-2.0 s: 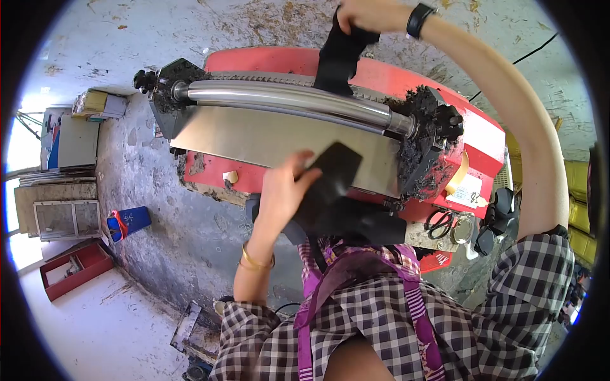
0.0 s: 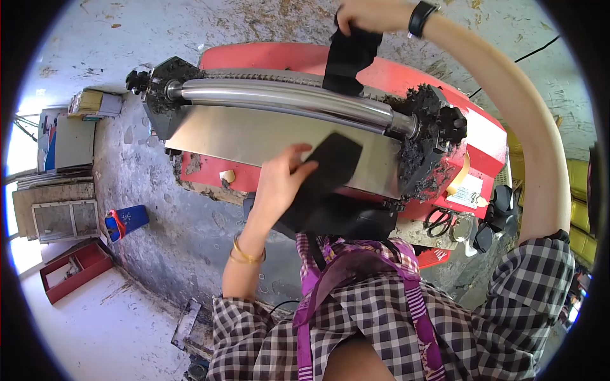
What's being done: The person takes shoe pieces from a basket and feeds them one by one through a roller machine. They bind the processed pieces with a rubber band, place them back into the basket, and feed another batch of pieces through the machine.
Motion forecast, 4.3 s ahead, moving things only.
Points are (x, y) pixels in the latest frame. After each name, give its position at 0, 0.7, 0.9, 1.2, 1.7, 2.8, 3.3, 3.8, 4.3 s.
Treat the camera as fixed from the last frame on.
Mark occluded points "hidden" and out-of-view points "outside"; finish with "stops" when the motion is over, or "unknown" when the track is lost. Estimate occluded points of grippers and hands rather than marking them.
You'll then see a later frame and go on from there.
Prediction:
bunch of black shoe pieces: (350, 52) (358, 28) (361, 20) (345, 58) (353, 30) hidden (345, 61) stops
black shoe piece: (319, 179) (333, 75) (336, 51) hidden hidden hidden hidden hidden hidden
black shoe piece: hidden hidden (356, 222) (322, 160) (323, 91) hidden hidden hidden hidden

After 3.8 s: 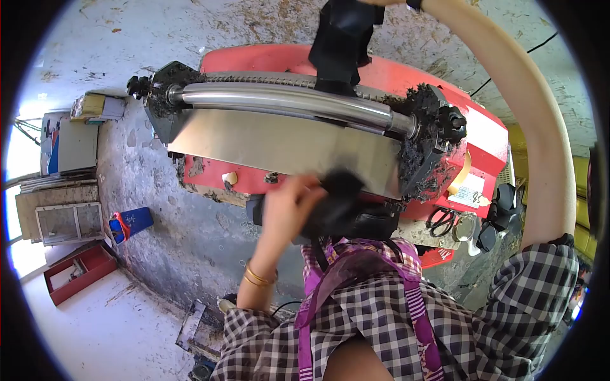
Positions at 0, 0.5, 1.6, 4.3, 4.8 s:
bunch of black shoe pieces: (341, 63) (339, 64) (524, 111) (474, 161) (474, 161)
bunch of black shoe pieces: hidden hidden hidden (336, 41) (341, 68)
black shoe piece: hidden hidden hidden (319, 200) (307, 165)

